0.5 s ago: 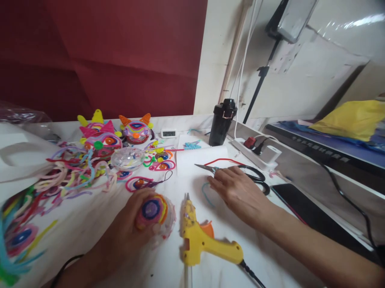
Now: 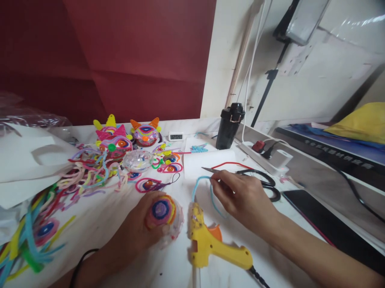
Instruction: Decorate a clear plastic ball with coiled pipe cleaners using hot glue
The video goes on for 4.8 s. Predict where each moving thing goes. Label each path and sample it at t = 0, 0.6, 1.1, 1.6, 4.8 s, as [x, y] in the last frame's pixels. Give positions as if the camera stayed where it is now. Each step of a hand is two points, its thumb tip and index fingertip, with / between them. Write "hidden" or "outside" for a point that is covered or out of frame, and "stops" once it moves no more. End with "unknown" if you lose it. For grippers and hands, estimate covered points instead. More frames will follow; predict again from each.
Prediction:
light blue pipe cleaner: [208, 178] [196, 181] [224, 192] [276, 272] [275, 207]
left hand: [168, 226]/[165, 198] [165, 200]/[164, 187] [155, 184]/[160, 194] [191, 191]/[191, 198] [164, 244]/[166, 195]
right hand: [214, 180]/[212, 185] [203, 185]/[199, 194] [237, 190]/[243, 209] [208, 197]/[197, 202] [221, 252]/[203, 221]

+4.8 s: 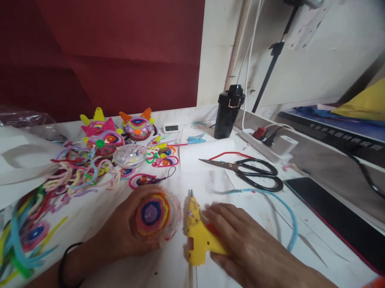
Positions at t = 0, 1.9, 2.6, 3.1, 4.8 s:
clear plastic ball with coiled pipe cleaner rings: [158, 216] [161, 230] [161, 228] stops
yellow hot glue gun: [200, 235] hidden [226, 237] hidden [226, 242]
left hand: [159, 243]/[159, 193] [156, 248]/[165, 204] [153, 247]/[166, 203] stops

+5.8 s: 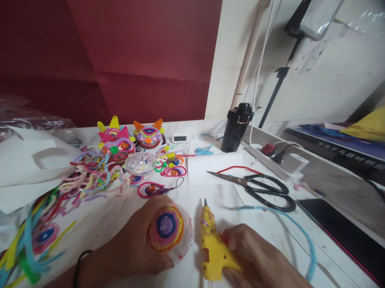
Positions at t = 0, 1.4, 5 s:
light blue pipe cleaner: [292, 219] [272, 205] [218, 187]
left hand: [170, 267]/[172, 207] [161, 250]/[171, 207] unknown
right hand: [230, 264]/[227, 257] [227, 218]/[224, 228] [187, 206]/[187, 211]

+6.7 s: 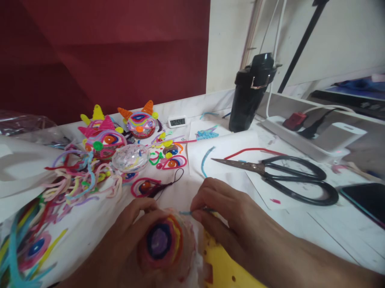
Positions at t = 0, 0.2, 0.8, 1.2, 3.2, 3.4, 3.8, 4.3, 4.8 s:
light blue pipe cleaner: [206, 176] [206, 176] [207, 178] [208, 179] [251, 286] [243, 279] [185, 219] [181, 220] [190, 250]
right hand: [197, 207]/[196, 224] [198, 209]/[195, 227] [194, 212]/[190, 229] [192, 215]/[186, 230] [199, 225]/[206, 243] [198, 222]/[200, 241] [197, 220]/[193, 237] [196, 241]/[195, 249] [195, 245]/[189, 249]

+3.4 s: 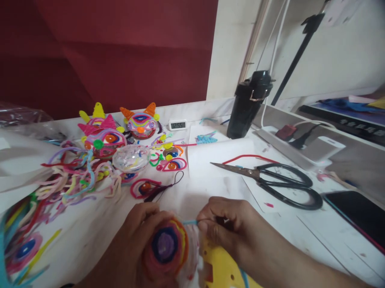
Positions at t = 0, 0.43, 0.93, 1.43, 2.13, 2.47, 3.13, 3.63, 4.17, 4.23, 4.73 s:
light blue pipe cleaner: [243, 276] [186, 221] [182, 222] [191, 250] outside outside outside outside outside outside outside
left hand: [171, 272]/[172, 220] [165, 265]/[170, 219] [166, 262]/[172, 217] [171, 265]/[178, 219] [170, 263]/[181, 224] [174, 264]/[181, 224] [179, 273]/[179, 222] [178, 273]/[181, 225] [173, 267]/[171, 213] stops
right hand: [201, 223]/[202, 241] [198, 221]/[195, 238] [196, 242]/[196, 250] [195, 246]/[190, 250] [196, 254]/[191, 268] [194, 258]/[181, 259] [194, 257]/[181, 254] [192, 257]/[180, 254] [196, 249]/[191, 261] [196, 248]/[193, 263] [196, 242]/[193, 257]

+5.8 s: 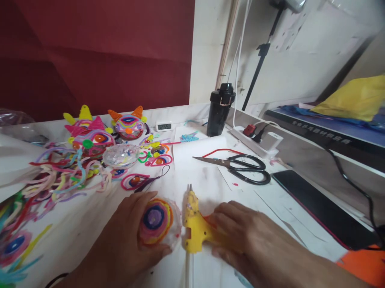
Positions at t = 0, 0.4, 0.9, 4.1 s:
clear plastic ball with coiled pipe cleaner rings: [159, 224] [160, 222] [159, 220] [150, 209]
yellow hot glue gun: [201, 229] [200, 215] [203, 215] hidden
light blue pipe cleaner: [244, 280] [268, 228] [272, 190] [171, 127]
left hand: [159, 239]/[157, 196] [161, 237]/[157, 197] [157, 233]/[156, 199] [152, 226]/[145, 191]
right hand: [213, 240]/[209, 235] [211, 223]/[201, 208] [205, 126]/[191, 124] unknown

